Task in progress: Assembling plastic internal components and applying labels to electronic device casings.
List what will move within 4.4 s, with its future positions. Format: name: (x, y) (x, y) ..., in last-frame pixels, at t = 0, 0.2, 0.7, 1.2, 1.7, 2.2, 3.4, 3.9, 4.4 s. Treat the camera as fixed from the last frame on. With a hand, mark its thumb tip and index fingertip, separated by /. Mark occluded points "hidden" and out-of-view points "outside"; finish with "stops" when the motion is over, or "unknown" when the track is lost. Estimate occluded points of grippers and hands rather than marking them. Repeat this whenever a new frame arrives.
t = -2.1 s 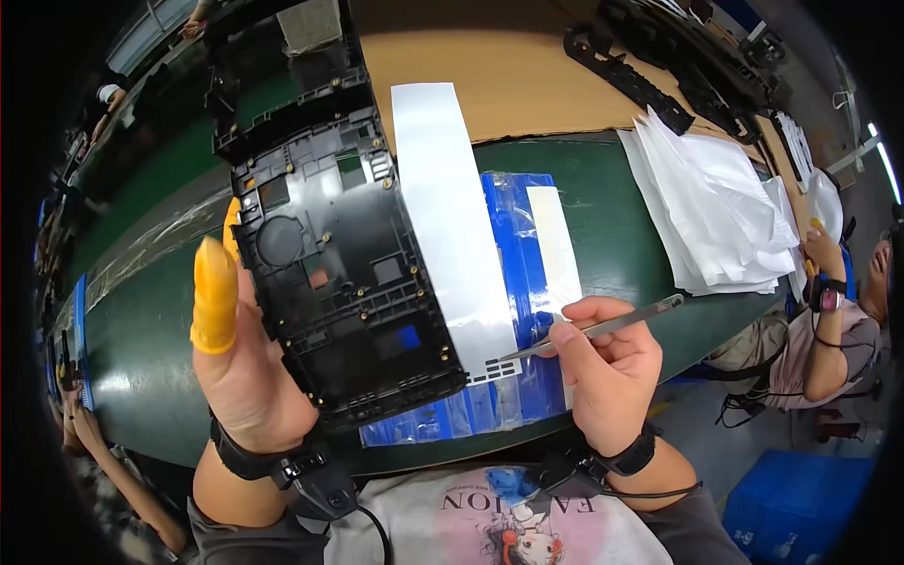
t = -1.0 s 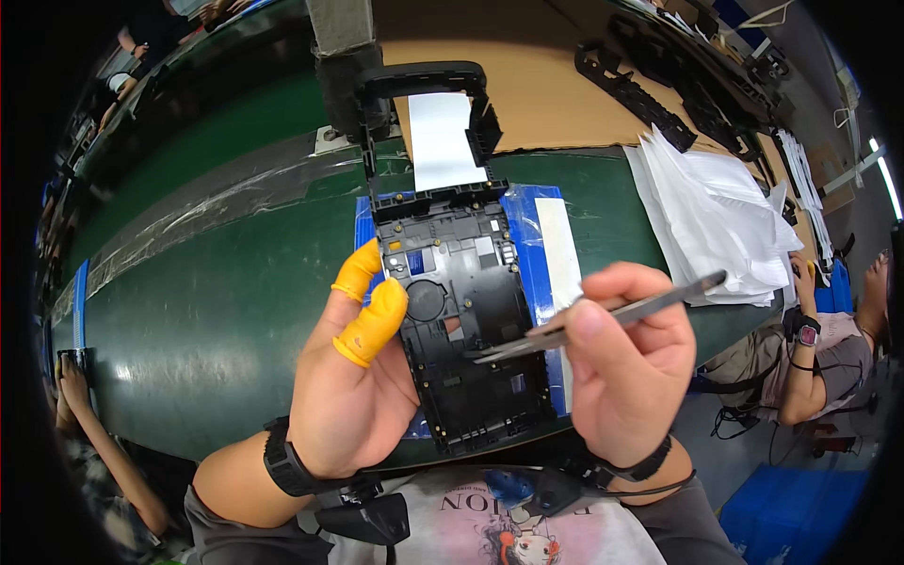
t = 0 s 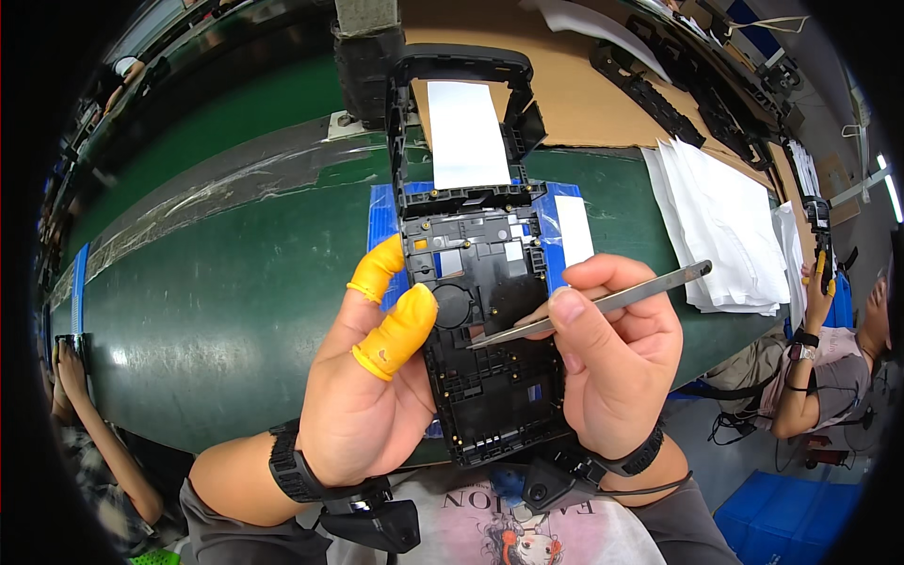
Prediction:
metal tweezers: (596, 304) (596, 305) (550, 131) (524, 67) (510, 38) (451, 53) (814, 242) (775, 249) (791, 237)
black plastic casing: (479, 281) (478, 282) (426, 246) (439, 251) (447, 266) (441, 280) (735, 78) (796, 175) (723, 179)
white foam sheet: (600, 31) (600, 31) (600, 31) (567, 1) (542, 11) outside (748, 262) (735, 241) hidden
stack of white foam sheets: (718, 230) (718, 230) (718, 230) (718, 230) (718, 230) (718, 230) (718, 230) (718, 230) (772, 258)

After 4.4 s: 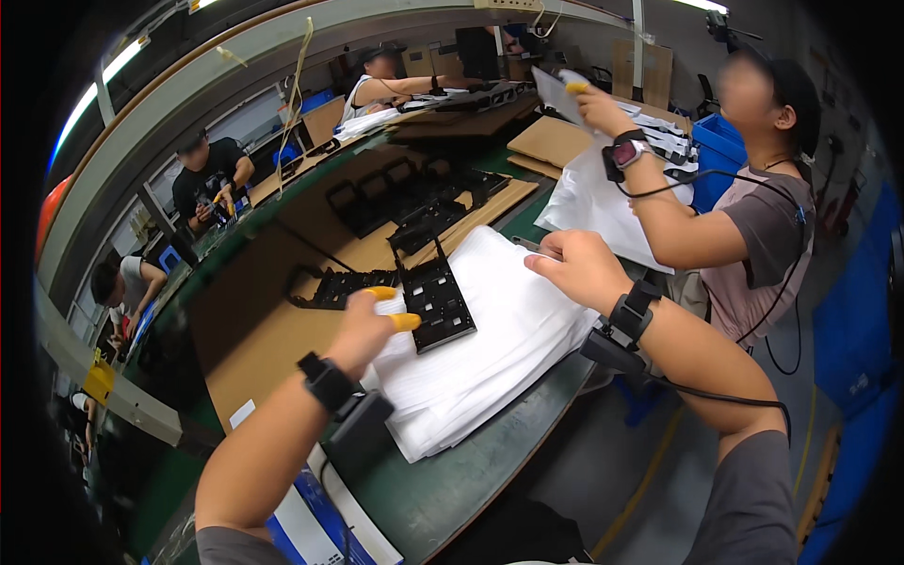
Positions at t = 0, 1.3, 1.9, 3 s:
metal tweezers: (537, 249) (337, 478) hidden hidden
black plastic casing: (432, 290) (207, 512) (116, 490) (124, 485)
stack of white foam sheets: (473, 346) (284, 519) (153, 483) (147, 502)
left hand: (405, 318)/(392, 297) (205, 532)/(201, 496) (139, 504)/(146, 511) outside
right hand: (532, 260)/(553, 264) (320, 551)/(311, 514) (341, 495)/(336, 470) (418, 286)/(400, 278)

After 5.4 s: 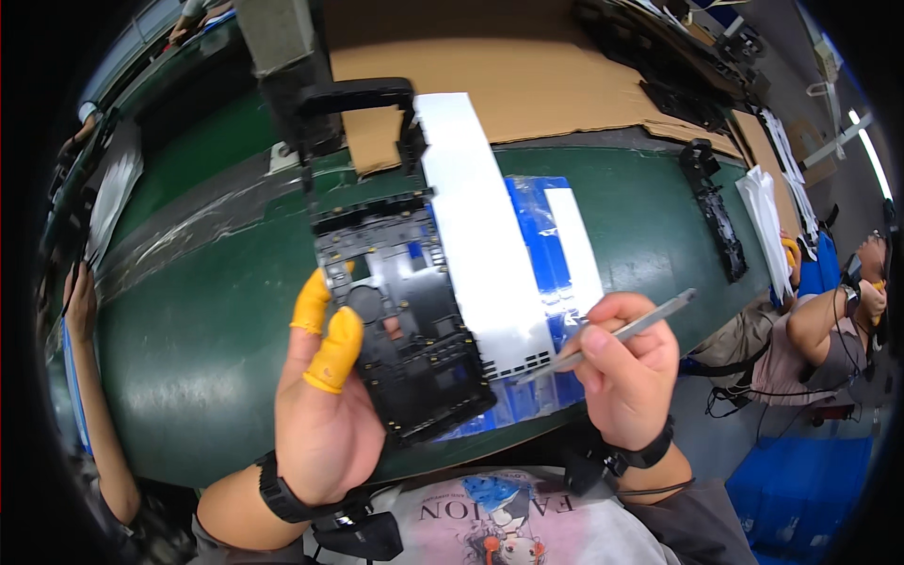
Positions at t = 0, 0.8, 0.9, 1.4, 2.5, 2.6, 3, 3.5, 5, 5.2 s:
metal tweezers: (610, 338) (531, 347) (531, 348) (555, 352) (610, 329) (616, 344) (529, 342) (515, 345) (720, 351) (722, 343)
black plastic casing: (395, 290) (414, 306) (413, 305) (407, 302) (361, 291) (396, 307) (414, 322) (412, 323) hidden hidden
left hand: (336, 313)/(344, 263) (350, 332)/(364, 272) unknown
right hand: (585, 334)/(587, 310) (501, 358)/(505, 308) (500, 358)/(504, 309) (529, 351)/(530, 308) (584, 328)/(585, 307) (594, 328)/(595, 296) (492, 342)/(499, 297) (485, 343)/(493, 299) (718, 338)/(721, 328) (718, 331)/(720, 321)

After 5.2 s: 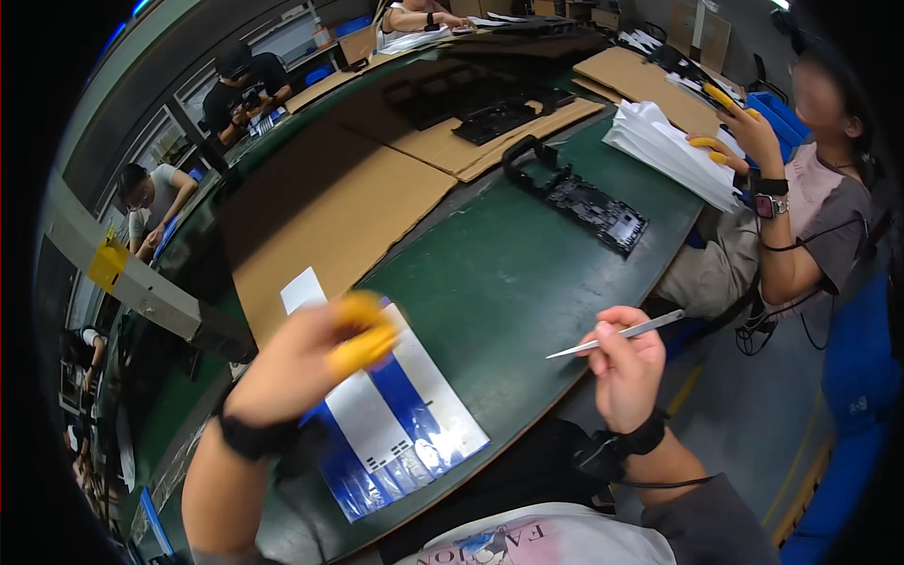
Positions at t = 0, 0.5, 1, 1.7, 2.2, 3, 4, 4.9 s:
metal tweezers: (619, 335) (693, 385) (448, 388) (405, 426) (402, 424) (404, 414) (309, 430) (282, 469)
black plastic casing: (582, 201) (531, 193) (260, 399) (262, 431) (268, 433) (247, 430) (233, 438) (239, 457)
left hand: (393, 338)/(394, 336) (507, 188)/(506, 197) (223, 400)/(251, 378) (242, 471)/(247, 444) (259, 457)/(263, 428) (243, 447)/(250, 420) (226, 436)/(229, 412) (238, 476)/(245, 445)
right hand: (604, 327)/(604, 315) (687, 372)/(688, 362) (419, 403)/(419, 386) (382, 437)/(381, 423) (387, 428)/(386, 404) (387, 425)/(386, 407) (292, 426)/(290, 402) (276, 474)/(275, 450)

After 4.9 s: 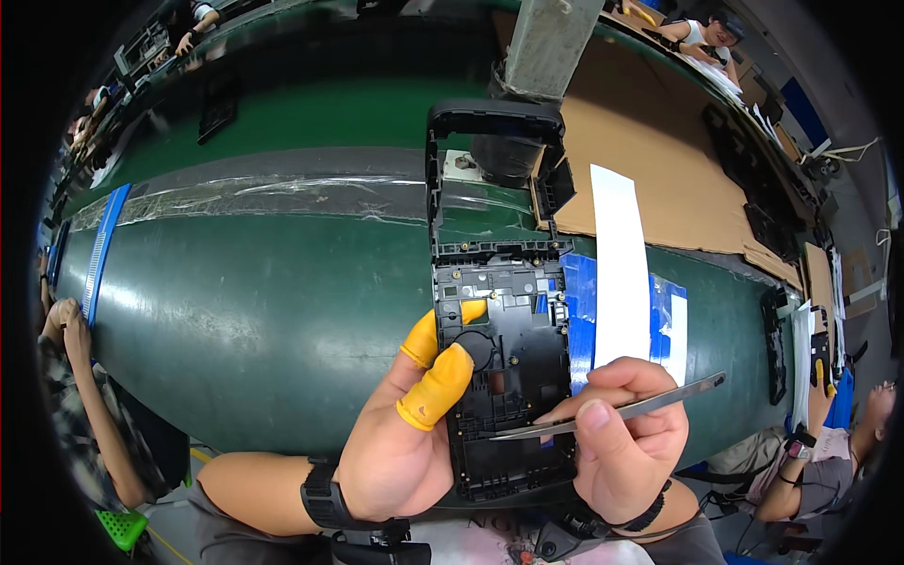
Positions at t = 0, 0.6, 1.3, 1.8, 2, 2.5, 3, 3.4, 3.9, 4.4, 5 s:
metal tweezers: (614, 412) (610, 412) (609, 407) (721, 420) (681, 425) (664, 421) (647, 409) (611, 376) (611, 382) (609, 380) (728, 403)
black plastic casing: (501, 332) (495, 330) (496, 331) (503, 316) (490, 314) (483, 325) (503, 351) (510, 352) (514, 353) (510, 351) (485, 364)
left hand: (460, 354)/(476, 302) (448, 341)/(479, 300) (479, 384)/(472, 305) (493, 439)/(462, 281) (460, 372)/(452, 277) (419, 313)/(468, 290) (449, 321)/(503, 309) (452, 329)/(499, 315) (464, 349)/(493, 313) (447, 335)/(492, 311) (454, 393)/(458, 323)
right hand: (589, 411)/(592, 371) (586, 412)/(592, 367) (577, 406)/(586, 363) (705, 416)/(718, 382) (664, 416)/(672, 394) (647, 416)/(654, 395) (629, 405)/(633, 368) (583, 375)/(593, 334) (579, 381)/(587, 341) (575, 379)/(584, 337) (738, 389)/(734, 351)

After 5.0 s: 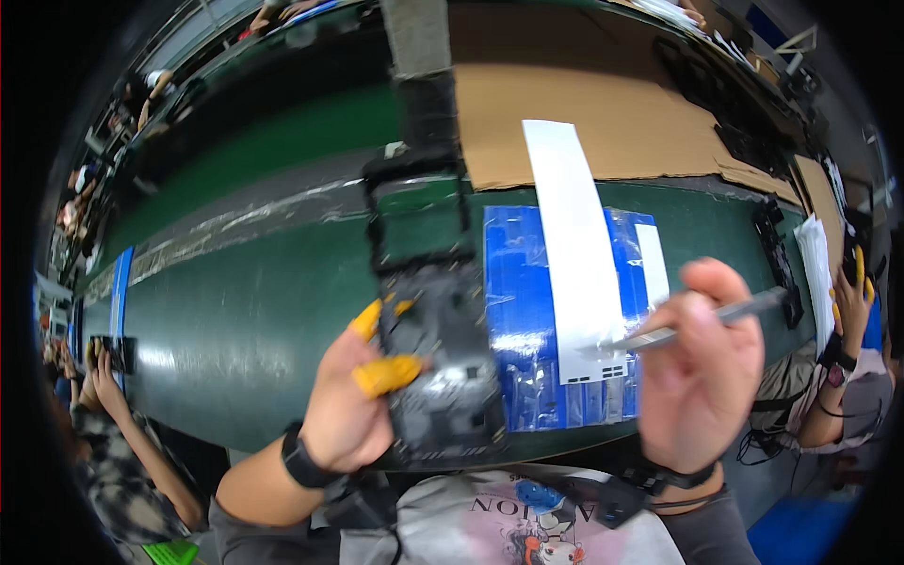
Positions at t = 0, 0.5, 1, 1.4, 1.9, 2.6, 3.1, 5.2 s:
metal tweezers: (692, 326) (761, 361) (775, 398) (748, 384) (656, 367) (683, 379) (630, 376) (653, 367)
black plastic casing: (777, 264) (777, 264) (724, 182) (796, 250) (543, 297) (528, 307) (530, 320) (502, 281)
left hand: (406, 357)/(407, 296) (239, 160)/(252, 144) (700, 179)/(681, 192) (620, 140)/(633, 149) (400, 292)/(403, 247) (452, 304)/(455, 262) (477, 318)/(488, 275) (386, 270)/(419, 230)
right hand: (698, 307)/(688, 266) (759, 348)/(759, 333) (769, 388)/(773, 372) (737, 376)/(739, 358) (630, 360)/(636, 342) (662, 372)/(667, 340) (600, 381)/(605, 342) (628, 362)/(633, 341)

